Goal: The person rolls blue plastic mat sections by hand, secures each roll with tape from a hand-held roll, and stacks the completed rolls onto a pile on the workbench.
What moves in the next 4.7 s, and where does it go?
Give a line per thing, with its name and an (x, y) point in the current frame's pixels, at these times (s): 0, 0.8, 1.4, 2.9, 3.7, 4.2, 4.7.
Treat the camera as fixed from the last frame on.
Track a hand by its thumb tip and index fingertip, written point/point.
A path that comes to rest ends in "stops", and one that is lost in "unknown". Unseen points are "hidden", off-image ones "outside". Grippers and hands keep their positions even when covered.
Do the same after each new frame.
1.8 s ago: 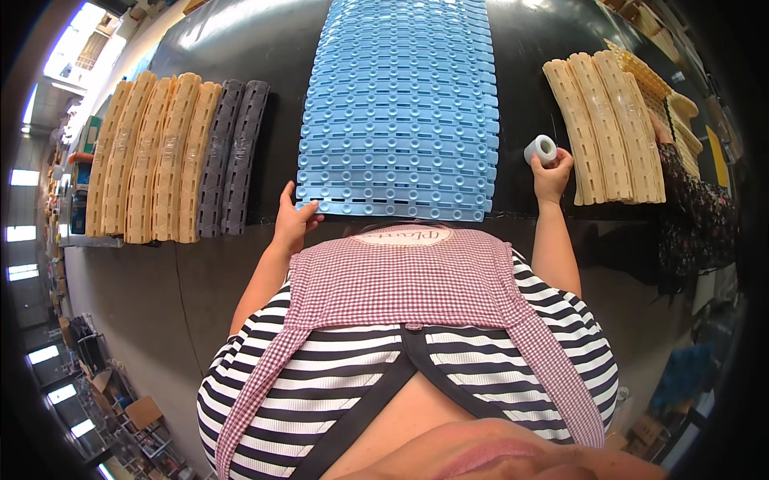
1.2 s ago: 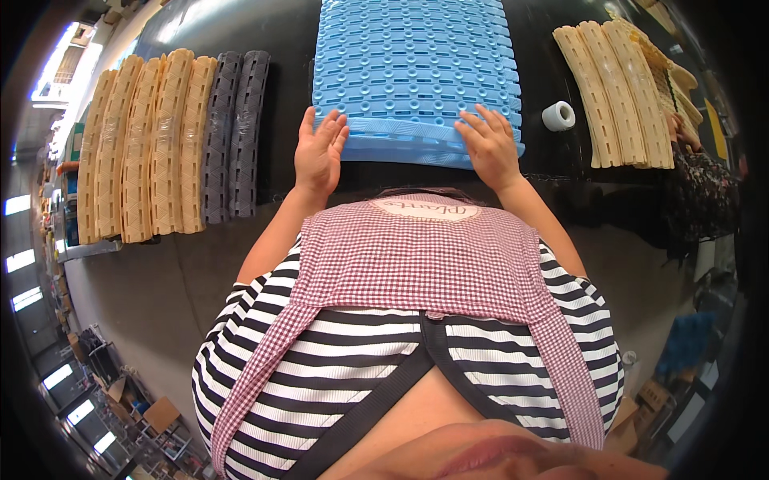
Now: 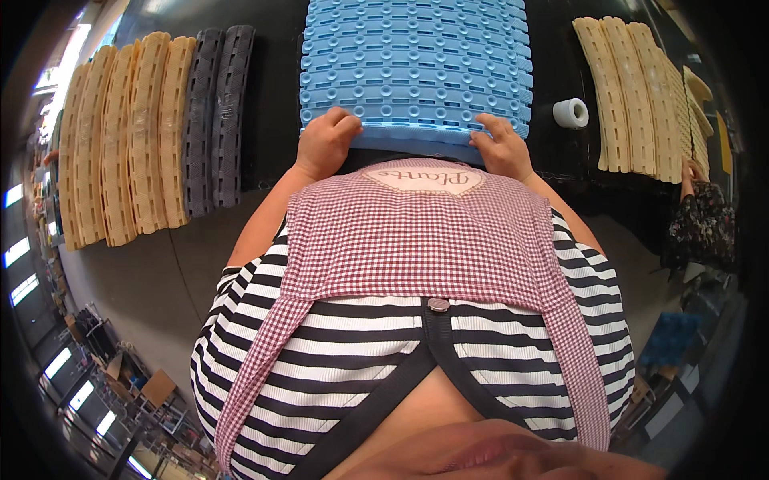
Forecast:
blue plastic mat: (416, 72) (411, 52) outside (414, 41) (417, 34) (429, 5) (430, 4)
left hand: (356, 130)/(357, 127) (347, 104)/(350, 101) (406, 11)/outside (328, 112)/(319, 93) (401, 140)/(411, 100) (410, 61)/(394, 29) (404, 57)/(395, 26)
right hand: (473, 143)/(477, 138) (488, 113)/(485, 105) (474, 13)/outside (499, 115)/(504, 98) (493, 102)/(504, 80) (447, 93)/(453, 59) (441, 89)/(452, 54)

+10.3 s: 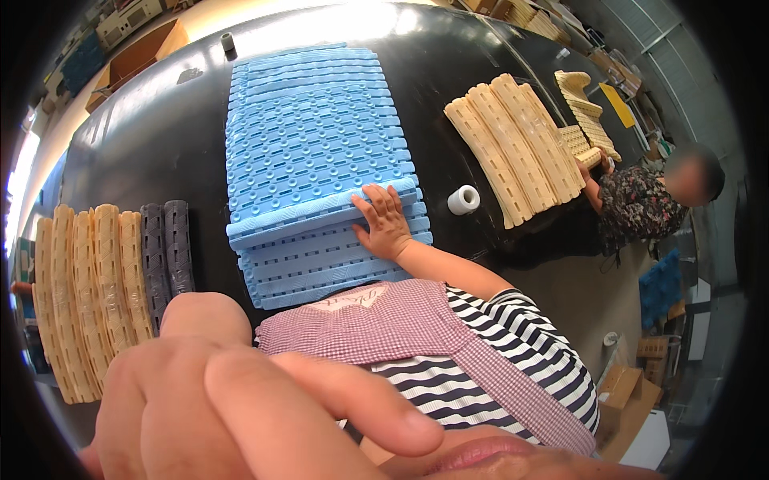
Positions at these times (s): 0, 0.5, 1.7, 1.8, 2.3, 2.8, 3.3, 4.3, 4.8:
blue plastic mat: (318, 162) (316, 162) (317, 164) (318, 164) (317, 163) (320, 169) (315, 165) (310, 145) (327, 225)
right hand: (357, 227)/(354, 198) (359, 228)/(355, 199) (357, 226)/(354, 196) (357, 226)/(354, 196) (363, 222)/(359, 193) (360, 225)/(357, 196) (358, 227)/(357, 196) (329, 177)/(321, 148) (367, 262)/(356, 241)

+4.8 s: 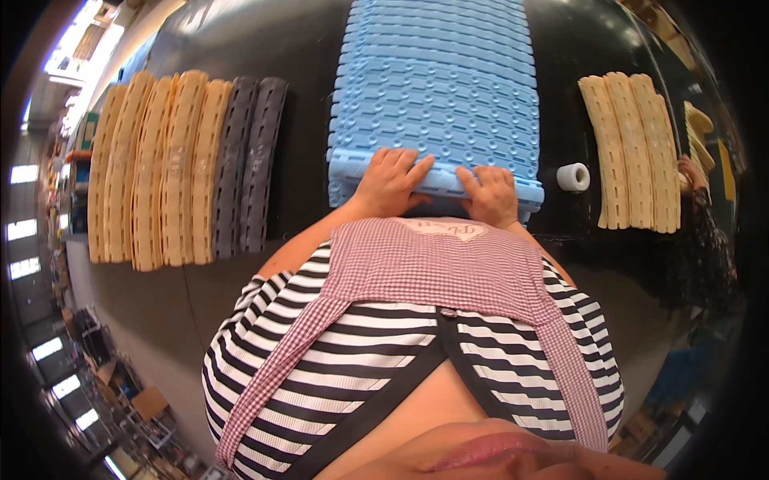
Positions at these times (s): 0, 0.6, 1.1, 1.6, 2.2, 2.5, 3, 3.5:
blue plastic mat: (434, 144) (436, 132) (437, 135) (442, 127) (452, 117) (447, 125) (432, 144) (433, 150)
left hand: (426, 197)/(433, 159) (376, 166)/(347, 137) (376, 155)/(349, 130) (408, 171)/(412, 137) (405, 151)/(414, 108) (396, 157)/(406, 119) (392, 183)/(397, 145) (401, 185)/(412, 137)
right hand: (461, 196)/(459, 171) (507, 196)/(524, 177) (504, 184)/(523, 169) (501, 146)/(520, 129) (464, 162)/(468, 122) (465, 157)/(460, 127) (454, 187)/(449, 152) (461, 190)/(460, 153)

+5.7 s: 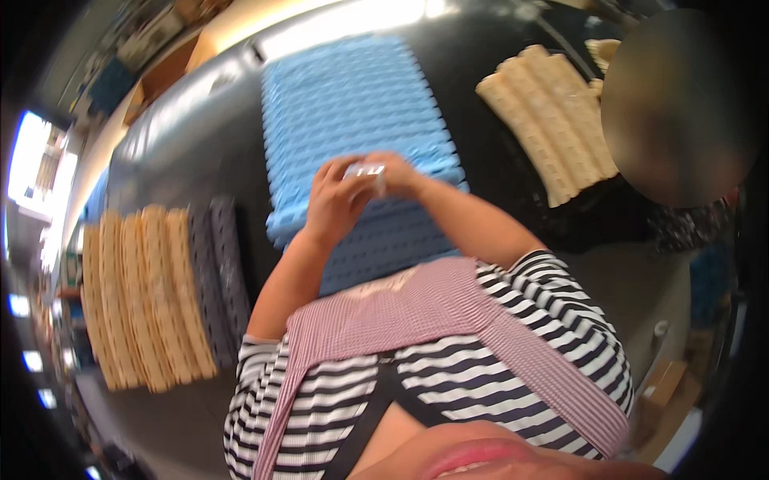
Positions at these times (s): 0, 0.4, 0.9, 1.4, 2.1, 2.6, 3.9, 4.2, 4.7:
blue plastic mat: (375, 202) (407, 172) (400, 195) (401, 198) (394, 184) (370, 177) (341, 149) (351, 148) (369, 160)
roll of clear tape: (367, 179) (367, 222) (380, 267) (384, 263) (362, 226) (349, 187) (336, 118) (334, 125) (357, 189)
left hand: (371, 192)/(369, 175) (354, 173)/(350, 174) (347, 199)/(340, 190) (360, 214)/(361, 213) (339, 203)/(338, 198) (343, 221)/(324, 183) (331, 162)/(323, 147) (324, 171)/(318, 139) (325, 192)/(327, 168)
right hand: (358, 189)/(351, 177) (356, 215)/(357, 150) (372, 258)/(363, 204) (372, 273)/(371, 207) (358, 220)/(352, 176) (344, 186)/(338, 175) (333, 115)/(332, 119) (328, 130)/(326, 125) (349, 195)/(343, 173)

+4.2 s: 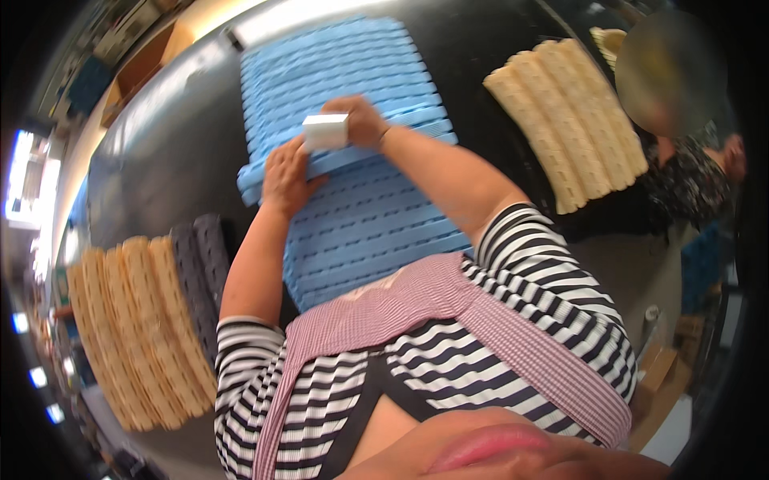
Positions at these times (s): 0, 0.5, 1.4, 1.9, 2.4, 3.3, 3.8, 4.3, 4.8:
blue plastic mat: (346, 154) (368, 169) (368, 193) (364, 184) (362, 189) (365, 184) stops
roll of clear tape: (326, 131) (353, 210) (355, 208) (353, 199) (346, 200) (344, 193) stops
left hand: (316, 179)/(308, 145) (320, 206)/(320, 179) (356, 225)/(332, 194) (351, 216)/(327, 194) (345, 212)/(324, 189) (343, 209)/(323, 177) (345, 208)/(325, 178) (345, 206)/(327, 187) (346, 208)/(326, 180)
right hand: (319, 135)/(317, 129) (348, 213)/(340, 190) (355, 207)/(347, 193) (353, 199)/(346, 186) stops

